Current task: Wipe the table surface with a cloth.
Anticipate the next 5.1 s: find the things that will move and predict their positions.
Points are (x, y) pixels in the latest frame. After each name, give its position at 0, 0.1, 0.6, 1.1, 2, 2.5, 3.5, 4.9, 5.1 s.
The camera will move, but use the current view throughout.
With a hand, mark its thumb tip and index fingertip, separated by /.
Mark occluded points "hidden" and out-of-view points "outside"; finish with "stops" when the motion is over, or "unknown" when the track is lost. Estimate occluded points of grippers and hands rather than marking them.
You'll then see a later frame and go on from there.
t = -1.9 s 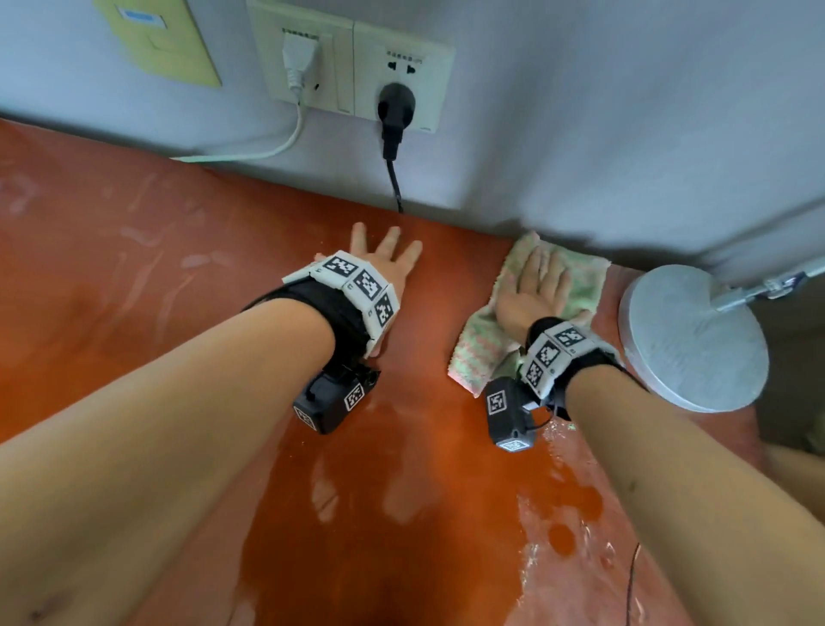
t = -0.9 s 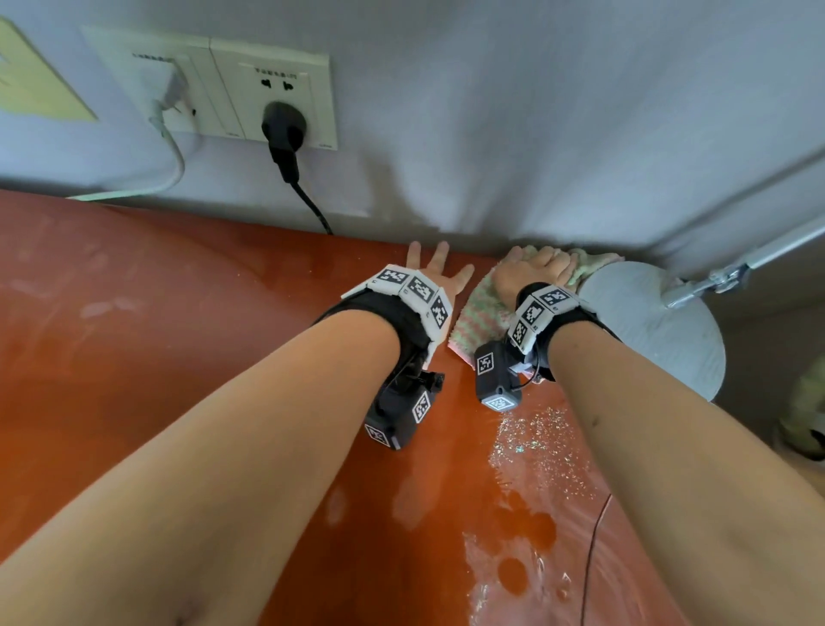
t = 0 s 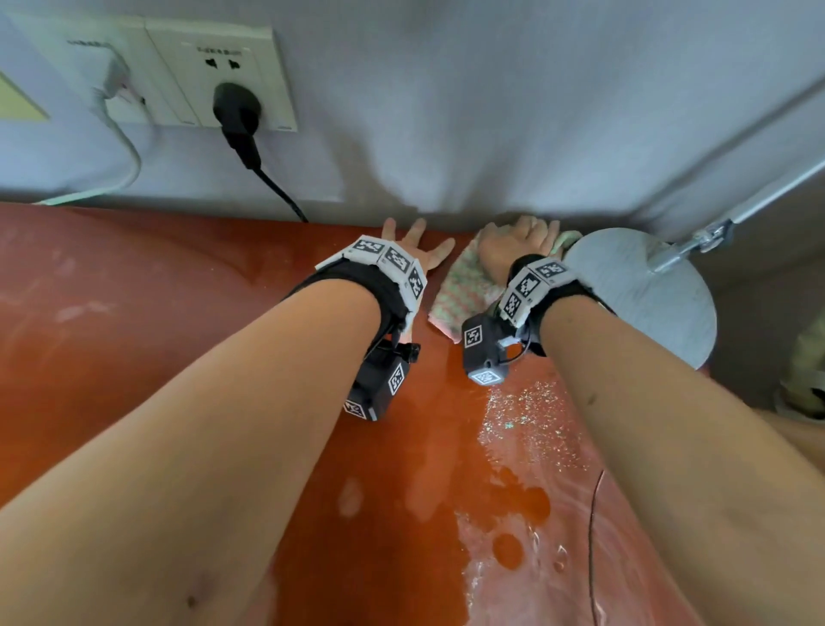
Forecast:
green and pink cloth: (496, 274) (494, 272) (495, 350) (501, 349) (603, 440) (650, 425) (641, 451) (570, 562) (507, 568)
left hand: (401, 338)/(446, 239) (398, 344)/(448, 240) (396, 355)/(428, 247) (425, 388)/(452, 280) (488, 413)/(512, 334) (570, 413)/(545, 314) (548, 395)/(541, 332) (377, 512)/(405, 401) (375, 601)/(407, 439)
right hand: (495, 229)/(533, 218) (494, 229)/(529, 217) (472, 329)/(507, 287) (479, 320)/(513, 283) (596, 406)/(646, 389) (641, 386)/(653, 369) (620, 418)/(654, 388) (519, 531)/(551, 477) (442, 544)/(473, 479)

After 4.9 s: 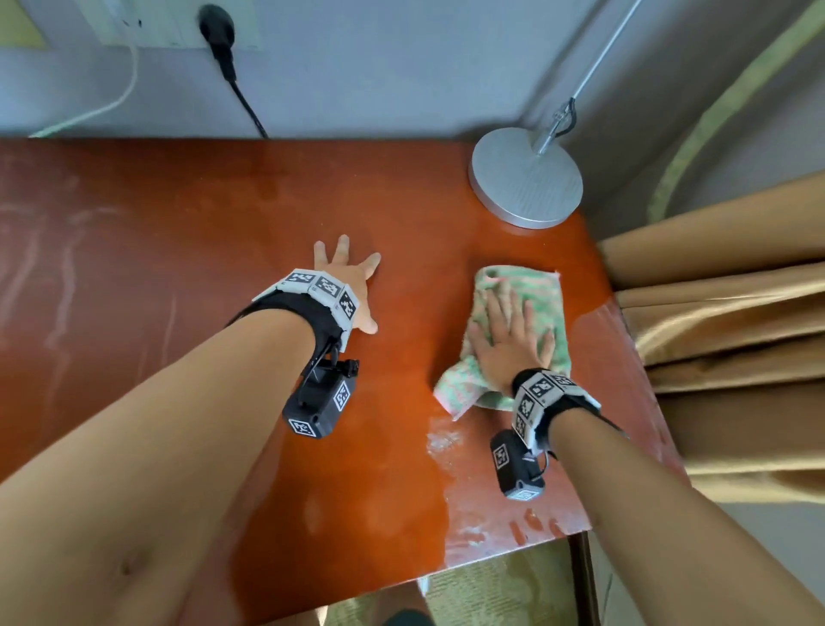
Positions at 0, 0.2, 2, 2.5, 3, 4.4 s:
green and pink cloth: (508, 338) (466, 347) (476, 490) (593, 478) (599, 470) (594, 354)
left hand: (367, 330)/(375, 253) (377, 384)/(381, 280) (375, 492)/(354, 385) (430, 499)/(460, 374) (508, 465)/(515, 348) (511, 417)/(494, 301)
right hand: (471, 324)/(488, 290) (418, 337)/(434, 296) (419, 499)/(435, 441) (549, 471)/(565, 426) (553, 462)/(572, 417) (586, 322)/(607, 298)

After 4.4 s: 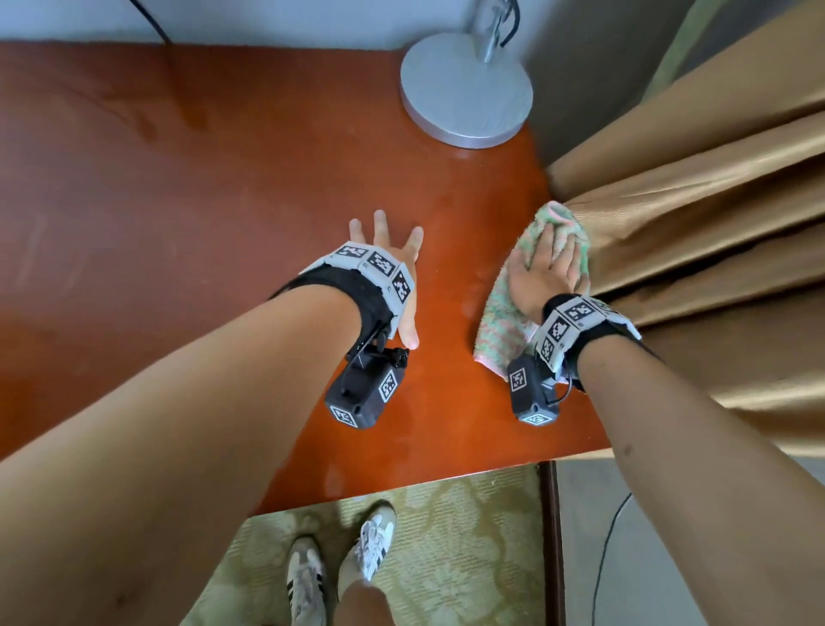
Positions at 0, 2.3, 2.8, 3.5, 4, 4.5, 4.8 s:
green and pink cloth: (531, 290) (541, 360) (536, 405) (442, 362) (453, 274) (414, 212) (401, 219)
left hand: (417, 350)/(414, 226) (397, 288)/(406, 221) unknown
right hand: (520, 252)/(549, 227) (532, 322)/(568, 298) (532, 366)/(579, 364) (386, 321)/(418, 282) (404, 240)/(436, 209) (360, 197)/(373, 158) (361, 206)/(348, 168)

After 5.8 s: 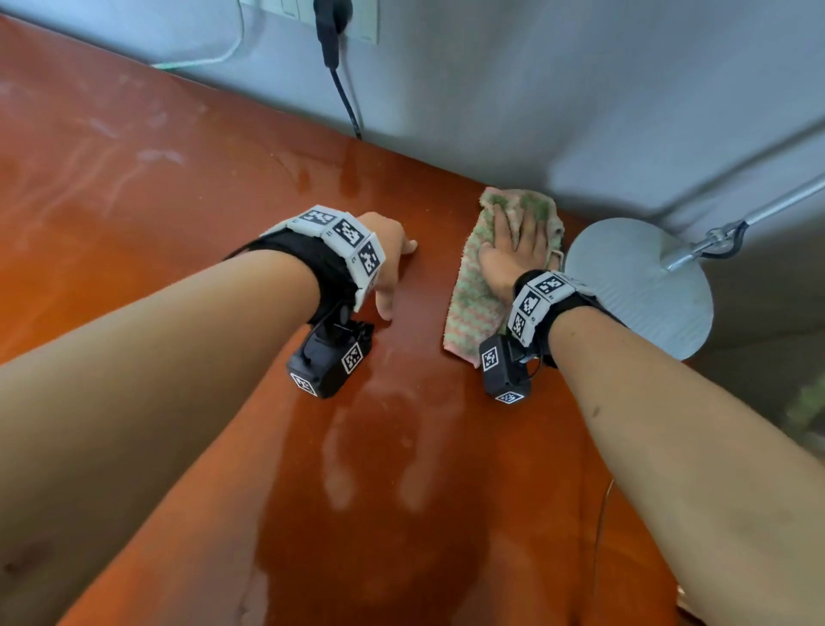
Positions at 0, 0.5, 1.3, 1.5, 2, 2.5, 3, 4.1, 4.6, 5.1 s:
green and pink cloth: (503, 268) (462, 236) (405, 212) (386, 225) (436, 307) (480, 418) (420, 504) (473, 618) outside (235, 616)
left hand: (389, 320)/(412, 238) (380, 276)/(402, 246) (306, 270)/(324, 172) (303, 273)/(322, 171) (308, 305)/(362, 219) (324, 419)/(367, 294) (284, 462)/(324, 335) (248, 500)/(343, 429) (201, 556)/(261, 432) (143, 556)/(216, 422)
right hand: (488, 244)/(499, 206) (429, 208)/(431, 169) (361, 186)/(373, 151) (342, 209)/(346, 171) (396, 271)/(420, 237) (438, 380)/(470, 343) (354, 468)/(385, 413) (414, 555)/(464, 510) (230, 608)/(265, 539) (172, 567)/(232, 513)

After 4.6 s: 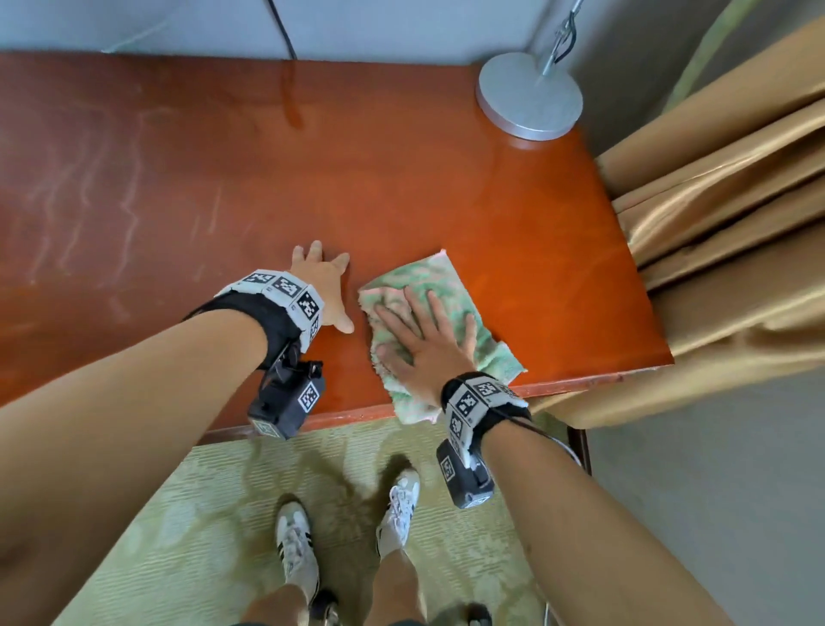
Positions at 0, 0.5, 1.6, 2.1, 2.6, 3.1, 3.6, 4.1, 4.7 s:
green and pink cloth: (432, 336) (386, 348) (492, 332) (334, 342) (237, 357) (184, 363) (287, 335) (330, 258) (289, 193)
left hand: (344, 331)/(342, 250) (306, 347)/(307, 258) (342, 348)/(342, 257) (223, 372)/(206, 271) (107, 398)/(82, 282) (109, 389)/(94, 281) (121, 345)/(107, 264) (196, 305)/(191, 207) (180, 266)/(168, 170)
right hand: (381, 344)/(380, 303) (331, 337)/(351, 298) (453, 305)/(475, 276) (267, 335)/(282, 292) (172, 368)/(182, 320) (110, 360)/(131, 315) (236, 307)/(277, 275) (291, 230)/(328, 210) (241, 172)/(270, 148)

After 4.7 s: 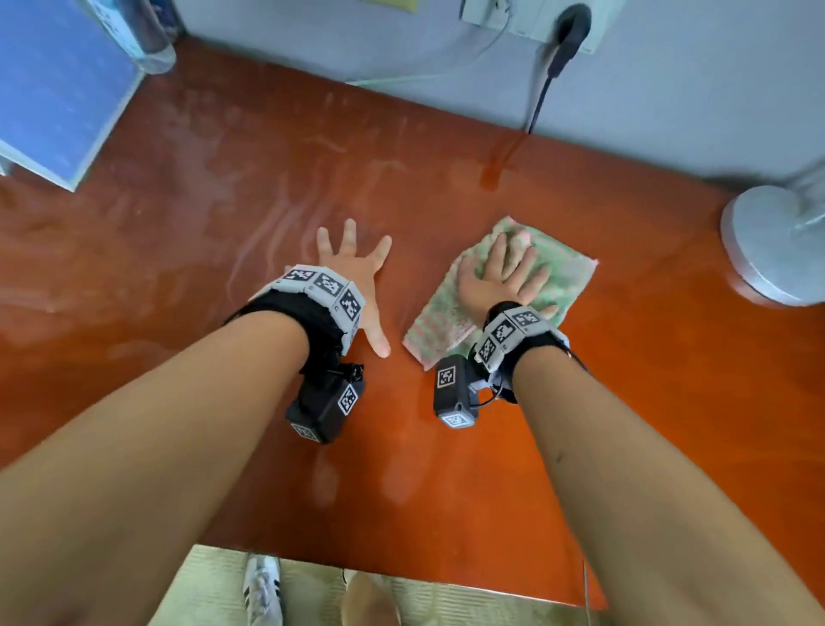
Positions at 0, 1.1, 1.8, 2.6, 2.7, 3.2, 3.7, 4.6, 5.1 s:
green and pink cloth: (500, 294) (436, 159) (392, 193) (462, 250) (475, 260) (521, 294) (546, 298) (580, 311) (650, 362)
left hand: (383, 359)/(389, 239) (329, 232)/(371, 158) (353, 194)/(351, 144) (438, 232)/(443, 224) (454, 242)/(457, 235) (524, 319)/(541, 262) (595, 347)/(597, 300) (621, 343)/(646, 319) (692, 402)/(714, 378)
right hand: (461, 262)/(492, 237) (398, 134)/(422, 112) (404, 170)/(393, 140) (492, 271)/(495, 244) (510, 276)/(517, 257) (611, 329)/(631, 303) (661, 350)/(691, 325) (647, 356)/(670, 332) (789, 424)/outside

